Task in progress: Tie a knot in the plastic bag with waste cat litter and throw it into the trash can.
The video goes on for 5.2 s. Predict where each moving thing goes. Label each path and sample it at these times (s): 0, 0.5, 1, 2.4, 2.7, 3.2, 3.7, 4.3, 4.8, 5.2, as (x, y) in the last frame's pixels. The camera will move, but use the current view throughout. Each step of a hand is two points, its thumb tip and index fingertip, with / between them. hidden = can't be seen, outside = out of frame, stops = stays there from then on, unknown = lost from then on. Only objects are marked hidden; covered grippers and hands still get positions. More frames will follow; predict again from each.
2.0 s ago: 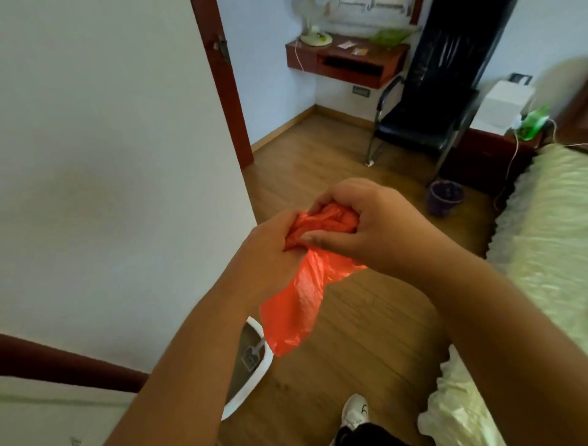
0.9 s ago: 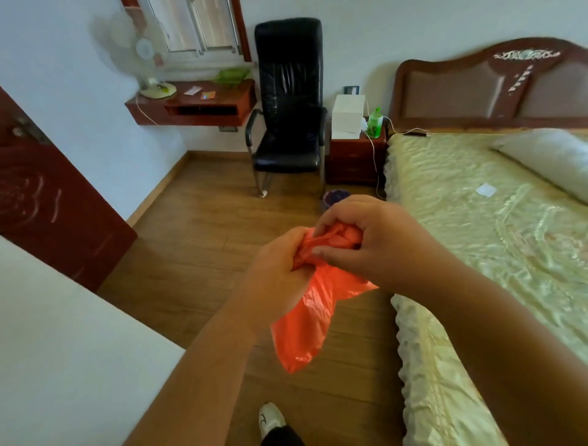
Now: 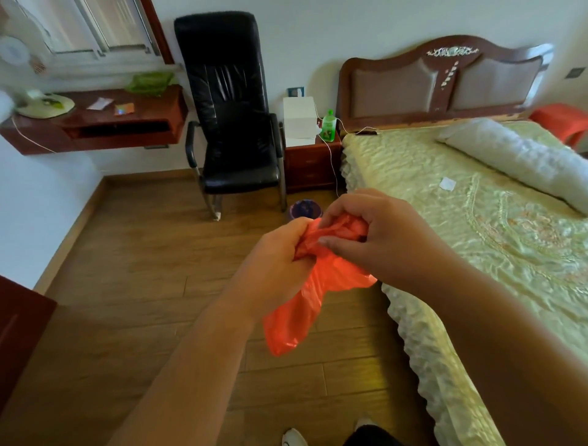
red plastic bag: (314, 275) (331, 175) (343, 111) (298, 71) (307, 79) (306, 84) (307, 96) (307, 159) (307, 194) (309, 197)
left hand: (318, 252)/(329, 242) (323, 183)/(335, 169) (333, 132)/(338, 122) (301, 84)/(303, 77) (307, 90)/(308, 85) (308, 93)/(309, 89) (307, 105)/(310, 101) (304, 164)/(305, 163) (304, 196)/(305, 194) (311, 199)/(307, 194)
right hand: (321, 245)/(320, 228) (323, 169)/(322, 156) (331, 120)/(328, 110) (300, 78)/(300, 73) (307, 83)/(306, 80) (308, 87)/(307, 83) (311, 99)/(309, 92) (307, 158)/(306, 153) (310, 191)/(309, 186) (309, 195)/(307, 193)

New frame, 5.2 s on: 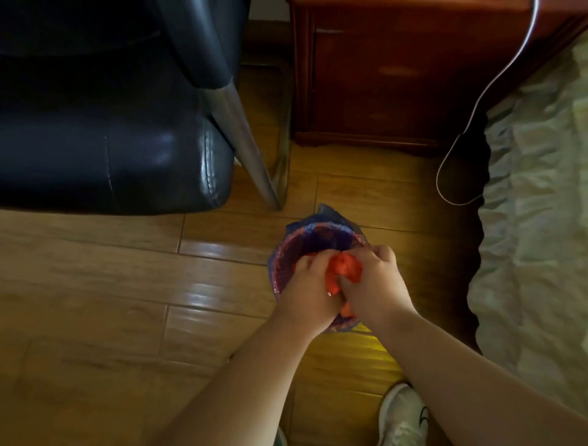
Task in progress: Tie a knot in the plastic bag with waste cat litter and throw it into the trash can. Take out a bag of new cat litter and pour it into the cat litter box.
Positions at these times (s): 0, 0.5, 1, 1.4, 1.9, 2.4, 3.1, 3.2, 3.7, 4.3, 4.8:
red plastic bag: (342, 273) (314, 259) (315, 264) (344, 316) hidden hidden hidden hidden hidden hidden hidden
left hand: (348, 290)/(341, 250) (323, 279)/(325, 263) (323, 291)/(326, 279) (391, 233)/(378, 243) unknown
right hand: (344, 269)/(343, 249) (334, 298)/(323, 260) (327, 292)/(328, 295) (418, 216)/(390, 197) unknown

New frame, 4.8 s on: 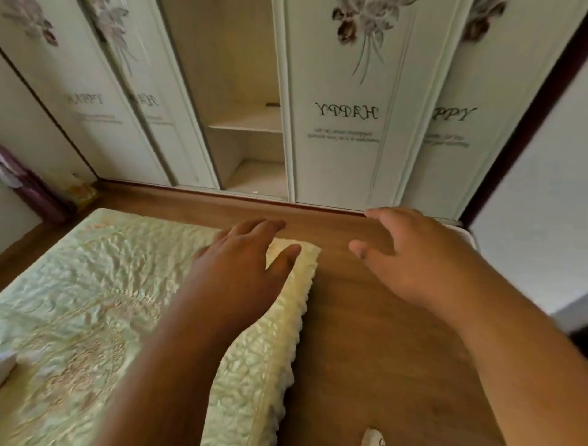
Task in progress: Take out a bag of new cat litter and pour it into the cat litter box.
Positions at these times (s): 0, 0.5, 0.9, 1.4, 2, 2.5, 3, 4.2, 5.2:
left hand: (301, 240)/(289, 213) (427, 227)/(410, 208) (454, 198)/(433, 184) (418, 140)/(410, 133) (386, 96)/(379, 92) (370, 72)/(355, 71) (326, 73)/(313, 73) (231, 57)/(218, 59) (148, 64)/(135, 66)
right hand: (349, 236)/(363, 201) (474, 241)/(484, 211) (492, 207)/(496, 183) (447, 149)/(454, 136) (408, 96)/(414, 88) (386, 70)/(382, 63) (338, 69)/(334, 65) (236, 55)/(226, 52) (157, 62)/(148, 59)

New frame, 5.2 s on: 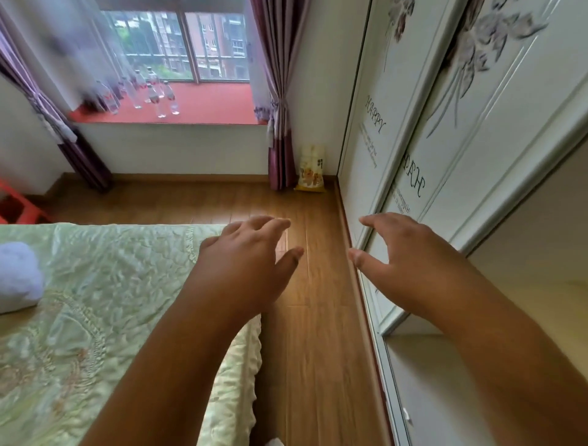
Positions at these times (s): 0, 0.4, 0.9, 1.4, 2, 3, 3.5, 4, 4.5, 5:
left hand: (304, 243)/(292, 211) (302, 156)/(292, 141) (321, 99)/(309, 92) (310, 72)/(305, 69) (296, 55)/(292, 53) (301, 55)/(299, 57) (309, 86)/(305, 92) (304, 135)/(302, 138) (304, 148)/(302, 146) (303, 154)/(302, 147)
right hand: (350, 246)/(360, 209) (339, 159)/(346, 138) (342, 99)/(343, 88) (330, 72)/(335, 66) (312, 54)/(318, 50) (311, 55)/(316, 54) (315, 86)/(318, 85) (312, 133)/(315, 132) (313, 151)/(314, 151) (314, 152)/(314, 154)

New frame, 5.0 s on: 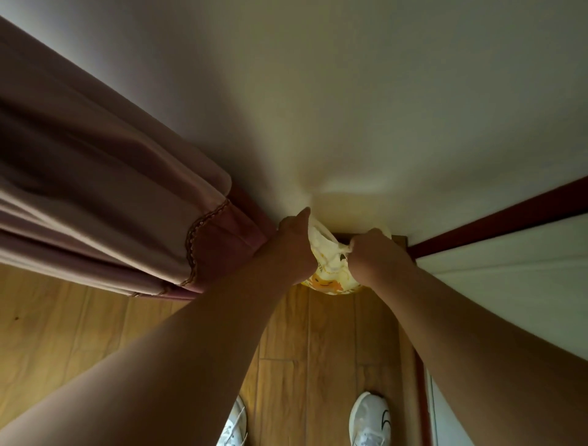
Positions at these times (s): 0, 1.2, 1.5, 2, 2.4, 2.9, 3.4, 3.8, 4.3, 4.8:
yellow bag of cat litter: (331, 261) (327, 276) (330, 277) (376, 285) hidden hidden hidden hidden hidden hidden
left hand: (304, 257)/(305, 209) (299, 262)/(303, 240) (302, 241)/(305, 234) unknown
right hand: (353, 248)/(353, 251) (338, 261)/(342, 265) (339, 256)/(350, 262) unknown

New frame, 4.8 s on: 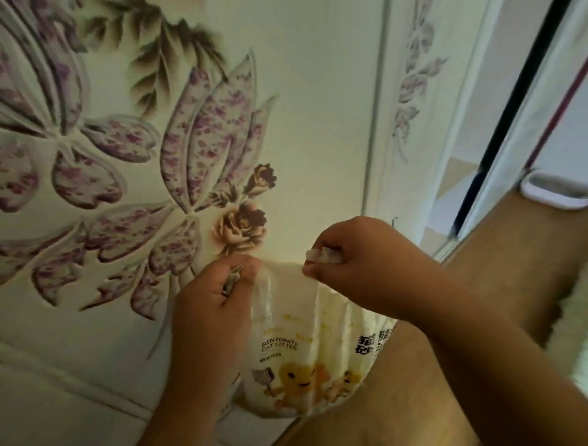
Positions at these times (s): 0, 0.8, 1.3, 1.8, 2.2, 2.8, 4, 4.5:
yellow bag of cat litter: (311, 338) (584, 293) outside (574, 211) (583, 194) outside outside outside
left hand: (252, 260)/(257, 259) (533, 215)/(542, 221) outside (585, 158)/(584, 166) (587, 142)/(584, 151) outside outside outside
right hand: (305, 262)/(311, 265) outside outside outside outside outside outside outside

